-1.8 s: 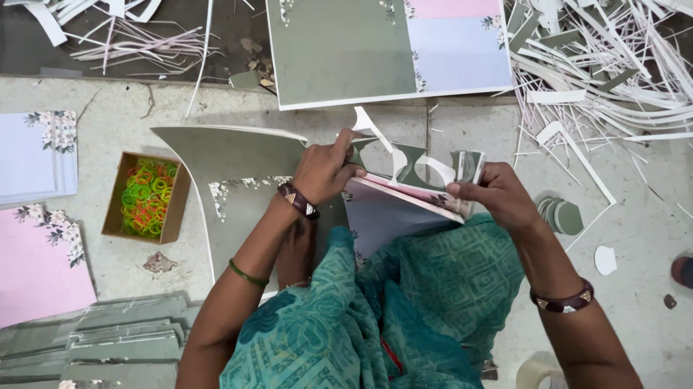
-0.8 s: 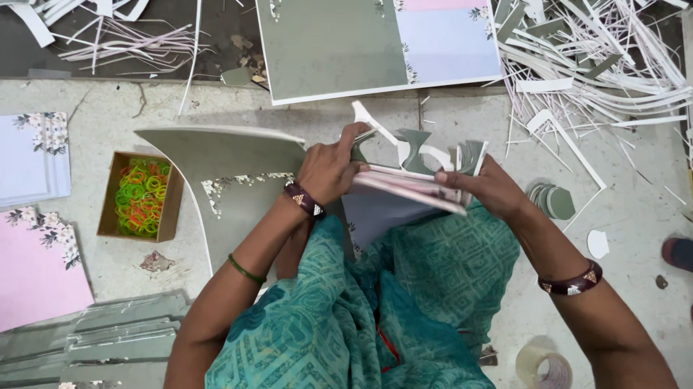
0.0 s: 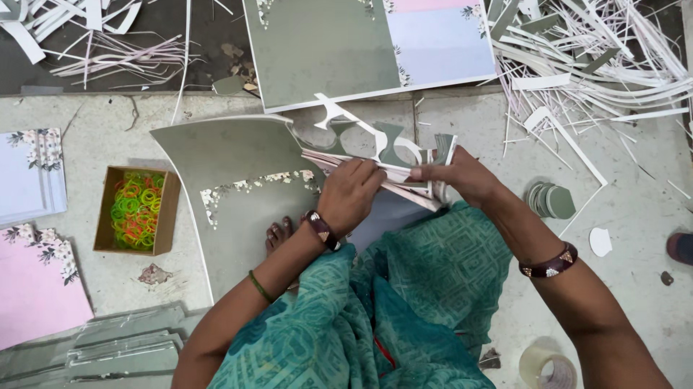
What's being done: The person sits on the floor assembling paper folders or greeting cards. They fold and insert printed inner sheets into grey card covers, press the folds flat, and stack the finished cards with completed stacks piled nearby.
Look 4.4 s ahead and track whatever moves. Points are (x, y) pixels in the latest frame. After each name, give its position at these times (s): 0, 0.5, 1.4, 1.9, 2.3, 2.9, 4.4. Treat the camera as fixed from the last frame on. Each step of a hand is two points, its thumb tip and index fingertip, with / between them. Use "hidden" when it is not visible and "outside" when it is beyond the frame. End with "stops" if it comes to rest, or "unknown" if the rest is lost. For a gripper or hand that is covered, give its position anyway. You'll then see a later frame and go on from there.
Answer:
stack of pink floral cards: (395, 186) (391, 177) (384, 174) (383, 177) (387, 180) (383, 177) (389, 163)
die-cut paper waste frame: (390, 146) (389, 136) (382, 126) (380, 123) (381, 123) (377, 124) (370, 90)
left hand: (380, 187)/(383, 177) (372, 182)/(384, 171) (382, 188)/(388, 178) (378, 184)/(382, 177) (378, 188)/(388, 163) (374, 198)/(380, 186) (391, 158)/(383, 149)
right hand: (415, 173)/(411, 169) (419, 167)/(413, 154) (418, 153)/(409, 147) (415, 150)/(406, 154) (415, 147)/(408, 157) (414, 160)/(410, 151) (454, 121)/(457, 102)

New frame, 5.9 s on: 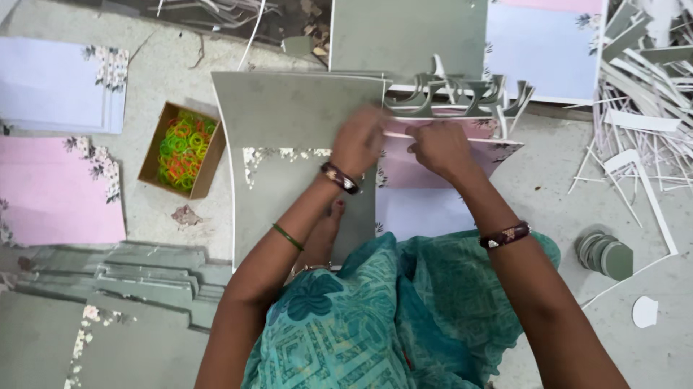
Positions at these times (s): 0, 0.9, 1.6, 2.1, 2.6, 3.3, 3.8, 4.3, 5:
stack of pink floral cards: (439, 162) (683, 225) (412, 179) (404, 165) (393, 188) (401, 189) (400, 187) (396, 193) (389, 195)
bunch of thin white paper strips: hidden hidden hidden hidden (340, 163) (360, 167) (366, 151) (308, 131) (183, 53)
left hand: (382, 129)/(387, 115) (377, 126)/(348, 85) (368, 180)/(369, 164) (365, 185)/(356, 187) (342, 181)/(338, 180) (357, 198)/(355, 204) (362, 152)/(367, 160) (293, 155)/(300, 157) (350, 189)/(344, 186)
right hand: (409, 150)/(411, 137) outside (457, 182)/(462, 171) (445, 173)/(448, 158) (424, 195)/(431, 185) (389, 192)/(415, 162) (364, 201)/(366, 172) (362, 197)/(365, 169) (419, 188)/(446, 173)

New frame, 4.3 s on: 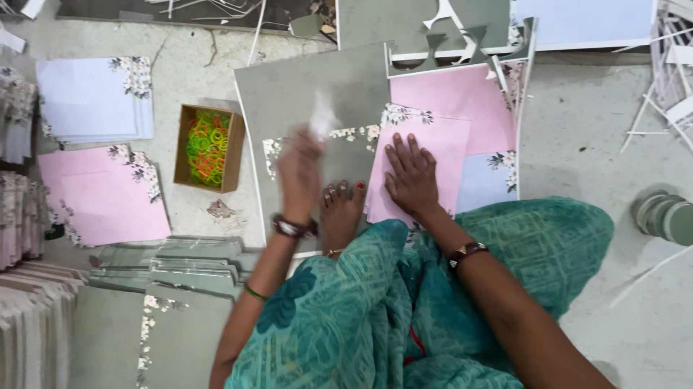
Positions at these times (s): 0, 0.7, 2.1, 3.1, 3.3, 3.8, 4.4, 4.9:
stack of pink floral cards: (420, 168) (419, 172) (187, 107) (120, 203) stops
thin bunch of pink floral cards: (460, 103) (460, 103) (460, 103) (460, 103) (460, 103) (462, 115) outside (372, 116)
bunch of thin white paper strips: (322, 113) (187, 53) stops
left hand: (312, 140)/(321, 141) (378, 167)/(371, 165) (220, 157)/(224, 153) (365, 154)/(367, 144) (396, 190)/(400, 180) (388, 202)/(392, 196) (392, 198)/(393, 190) (369, 164)/(372, 148)
right hand: (390, 174)/(390, 145) (450, 159)/(479, 139) (374, 116)/(370, 84) (490, 108)/(510, 83) (491, 95)/(521, 72) (487, 122)/(491, 118) outside (441, 134)/(441, 127)

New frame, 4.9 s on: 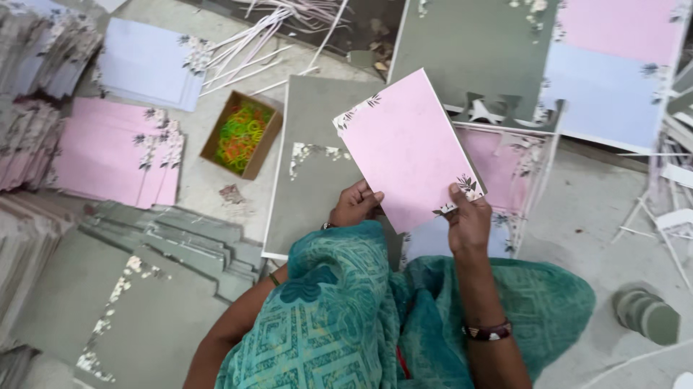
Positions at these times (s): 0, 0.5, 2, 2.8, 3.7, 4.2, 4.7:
thin bunch of pink floral cards: (406, 149) (333, 139) (148, 168) stops
stack of pink floral cards: (504, 168) (504, 168) (504, 168) (480, 196) stops
die-cut paper waste frame: (498, 113) (498, 113) (498, 125) (506, 130) (496, 122) stops
left hand: (382, 196)/(388, 183) (329, 190)/(325, 174) (320, 168)/(319, 151) (475, 184)/(494, 163) (470, 180)/(467, 174) (471, 176)/(483, 152) (478, 176)/(472, 165)
right hand: (456, 186)/(457, 180) (416, 167)/(413, 161) (513, 179)/(535, 170) (500, 216)/(504, 210) (505, 185)/(530, 178) (526, 200)/(516, 212) (569, 204)/(569, 195)

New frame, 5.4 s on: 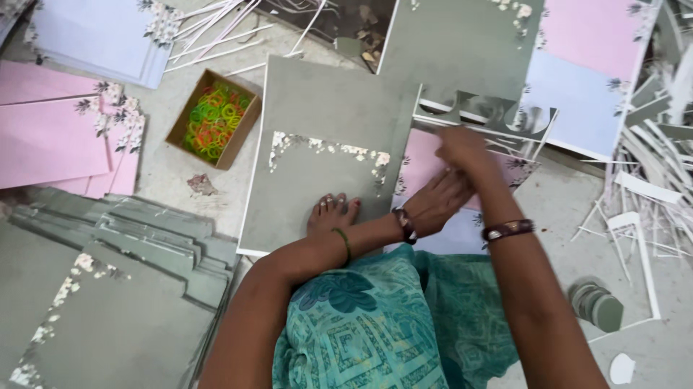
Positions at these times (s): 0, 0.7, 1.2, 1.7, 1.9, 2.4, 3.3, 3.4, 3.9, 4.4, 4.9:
stack of pink floral cards: (455, 175) (474, 231) (582, 179) (611, 180) (538, 112) (397, 156) (462, 134) (434, 149) (220, 68) (52, 123) (113, 148)
left hand: (447, 203)/(463, 187) (362, 173)/(364, 147) (374, 210)/(386, 178) (373, 153)/(375, 131) (378, 128)/(380, 101) (333, 157)/(339, 148) (359, 161)/(360, 131) (345, 165)/(350, 146) (236, 134)/(240, 135) (47, 144)/outside (364, 207)/(369, 199)
right hand: (435, 154)/(440, 144) (464, 243)/(454, 233) (581, 195)/(588, 184) (676, 198)/(690, 182) (596, 137)/(608, 117) (426, 167)/(426, 159) (484, 161)/(494, 152) (459, 159)/(467, 154) (388, 147)/(394, 121) (480, 186)/(480, 179) (439, 228)/(444, 212)

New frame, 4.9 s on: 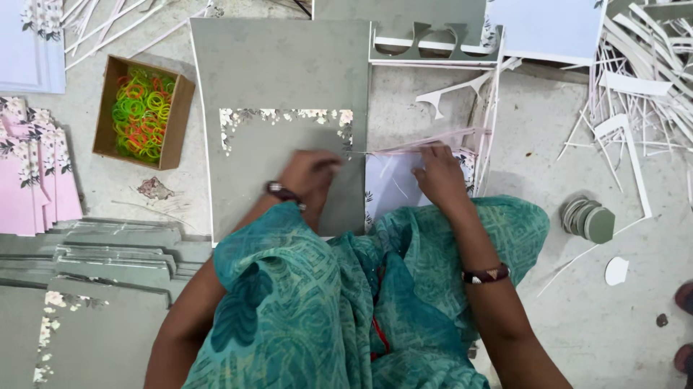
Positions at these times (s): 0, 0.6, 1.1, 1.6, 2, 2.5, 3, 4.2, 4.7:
stack of grey floral card covers: (285, 132) (285, 132) (285, 132) (255, 128) (243, 129) (242, 129) (246, 127) (254, 132) (252, 138)
stack of pale blue floral cards: (406, 184) (417, 187) (427, 188) (420, 180) (402, 176) (411, 189) (429, 183) (416, 194) (412, 191)
die-cut paper waste frame: (436, 46) (436, 46) (436, 46) (417, 14) outside (383, 12) (390, 2) outside outside
left hand: (332, 170)/(335, 160) (394, 169)/(399, 149) (400, 168)/(395, 158) (368, 154)/(368, 135) (356, 148)/(351, 125) (359, 174)/(351, 153) (378, 191)/(386, 172) (359, 177)/(358, 163) (353, 169)/(364, 153)
right hand: (415, 174)/(418, 156) (407, 168)/(413, 153) (475, 149)/(477, 153) (500, 97)/(488, 102) (434, 104)/(430, 115) (477, 138)/(467, 146) (484, 112)/(473, 123) (475, 188)/(449, 161) (429, 192)/(431, 185)

